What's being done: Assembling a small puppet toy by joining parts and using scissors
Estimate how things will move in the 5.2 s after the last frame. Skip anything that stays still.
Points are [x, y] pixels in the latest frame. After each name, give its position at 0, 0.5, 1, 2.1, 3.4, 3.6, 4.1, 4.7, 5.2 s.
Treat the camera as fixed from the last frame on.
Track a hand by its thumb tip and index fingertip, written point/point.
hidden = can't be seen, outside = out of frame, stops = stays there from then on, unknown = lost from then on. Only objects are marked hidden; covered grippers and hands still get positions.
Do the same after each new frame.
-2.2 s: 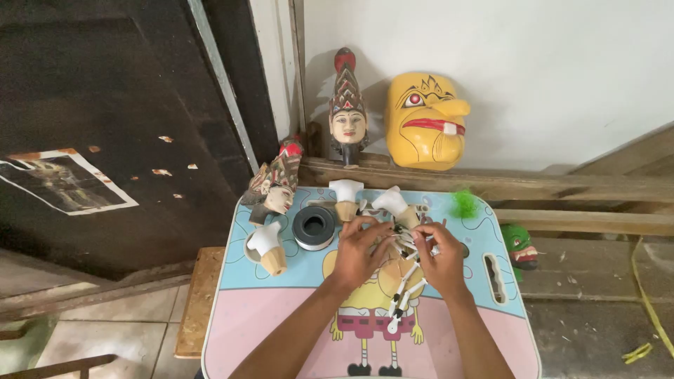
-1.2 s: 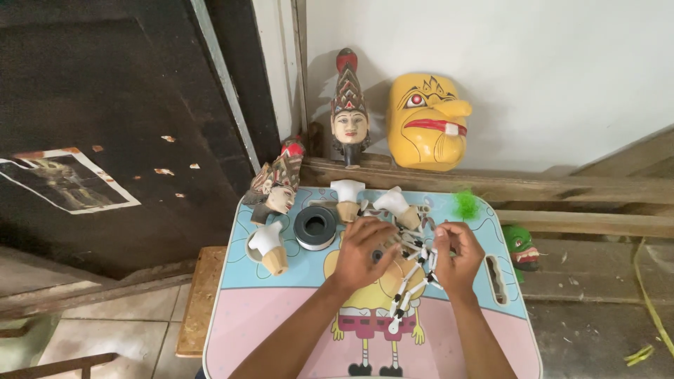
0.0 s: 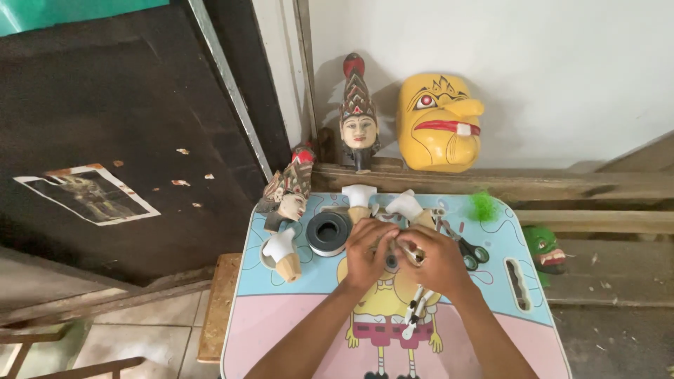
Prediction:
left hand: [393, 231]/[398, 227] [403, 238]/[405, 240] [407, 238]/[408, 239] [410, 240]/[407, 229] [402, 236]/[405, 235] [403, 237]/[407, 235] [394, 230]/[398, 227] [404, 240]/[407, 237] [395, 229]/[399, 228]
right hand: [400, 251]/[398, 242] [404, 239]/[398, 231] [410, 235]/[408, 234] [414, 235]/[410, 234] [412, 236]/[407, 232] [413, 236]/[407, 234] [425, 230]/[419, 227] [414, 236]/[409, 235] [413, 231]/[423, 208]

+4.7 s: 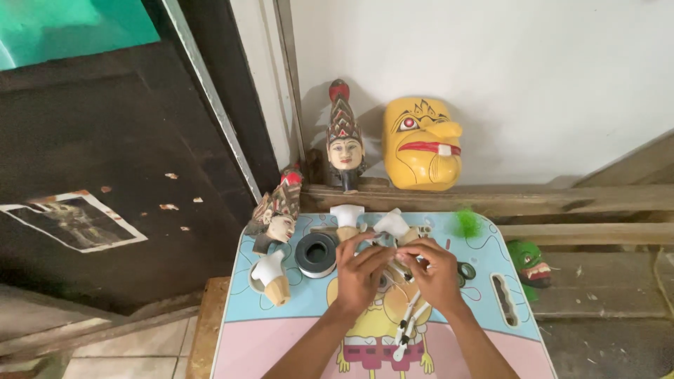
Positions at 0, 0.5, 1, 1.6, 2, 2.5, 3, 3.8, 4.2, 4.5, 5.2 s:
white and tan wooden puppet torso: [396, 225] [393, 225] [402, 223] [407, 240] [402, 242] [403, 242] [401, 244] [407, 248] [384, 233] stops
black-handled scissors: [464, 271] [464, 271] [464, 271] [464, 271] [464, 271] [464, 271] [464, 271] [464, 271] [450, 261] [453, 263] [428, 278]
left hand: [391, 258]/[394, 255] [381, 247]/[385, 246] [375, 245]/[380, 242] [372, 245]/[376, 242] [373, 246]/[376, 243] [373, 244]/[377, 240] [377, 246]/[379, 242] [408, 270]/[411, 273] [389, 254]/[392, 255] [389, 253]/[394, 256] [391, 255]/[396, 259]
right hand: [400, 254]/[395, 253] [400, 248]/[408, 225] [407, 249]/[419, 230] [399, 264]/[413, 239] [399, 267]/[407, 245] [399, 267]/[406, 245] [393, 268]/[405, 249] [403, 265]/[413, 251] [460, 269]/[455, 253] [457, 275]/[452, 254] [432, 288]/[418, 256]

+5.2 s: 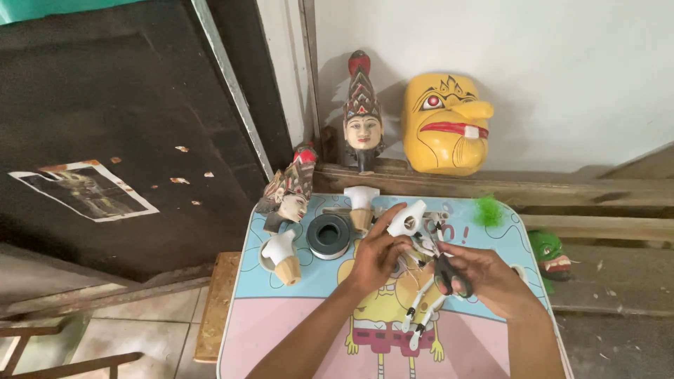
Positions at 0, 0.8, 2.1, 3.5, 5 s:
white and tan wooden puppet torso: [406, 221] [418, 230] [407, 219] [420, 229] [405, 218]
black-handled scissors: [444, 267] [446, 267] [490, 234] [446, 266] [478, 251]
right hand: [448, 278]/[434, 244] [450, 273]/[431, 245] [508, 240]/[474, 211] [448, 284]/[434, 248] [481, 262]/[474, 243]

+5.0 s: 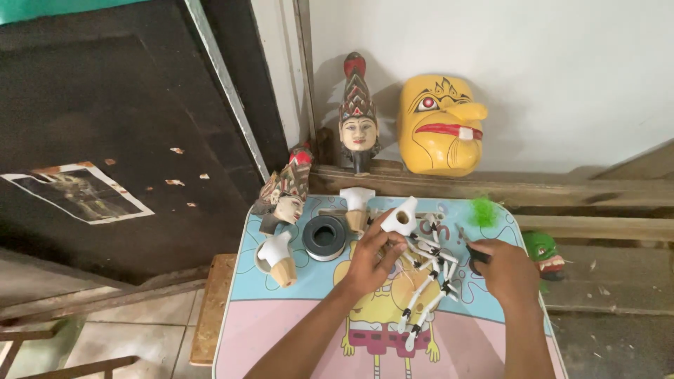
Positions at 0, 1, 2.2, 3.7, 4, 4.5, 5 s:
white and tan wooden puppet torso: [400, 219] [404, 223] [427, 232] [424, 237] [451, 243] [439, 253] [444, 251]
black-handled scissors: [473, 252] [467, 256] [478, 266] stops
left hand: [404, 244]/[405, 244] [406, 251]/[409, 250] [390, 237]/[394, 233] [393, 243]/[395, 240] [396, 246]/[398, 243] [405, 250]/[409, 249] [410, 252]/[417, 251]
right hand: [477, 263]/[470, 243] [471, 266]/[462, 244] [418, 247]/[447, 211] [419, 249]/[441, 213] [443, 249]/[467, 215] [411, 260]/[438, 232] [419, 259]/[441, 232]

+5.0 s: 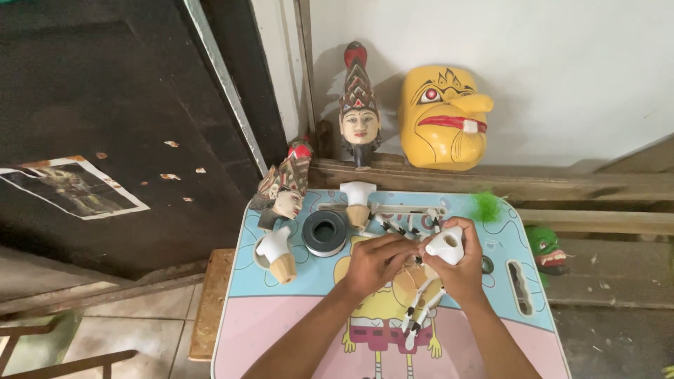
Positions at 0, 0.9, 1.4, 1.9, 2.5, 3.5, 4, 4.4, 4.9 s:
white and tan wooden puppet torso: [445, 246] [431, 241] stops
left hand: [411, 248]/[418, 247] [403, 240]/[407, 236] stops
right hand: [420, 254]/[443, 227] [426, 246]/[436, 216] [426, 245]/[438, 216] [426, 246]/[438, 216] [424, 248]/[439, 217] [427, 245]/[447, 215] [419, 251]/[440, 219] stops

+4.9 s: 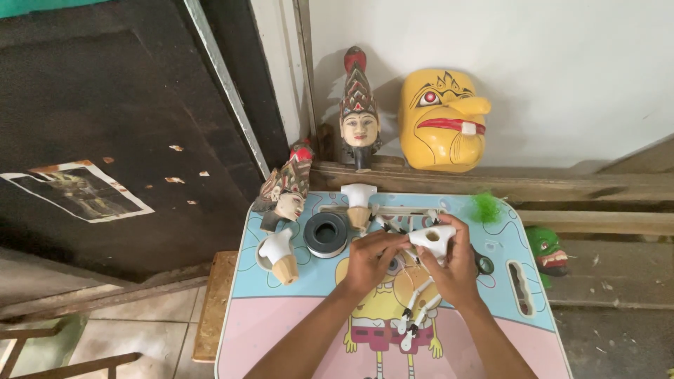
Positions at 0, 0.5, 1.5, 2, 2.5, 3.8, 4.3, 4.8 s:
right hand: [419, 252]/[440, 220] [418, 258]/[432, 230] stops

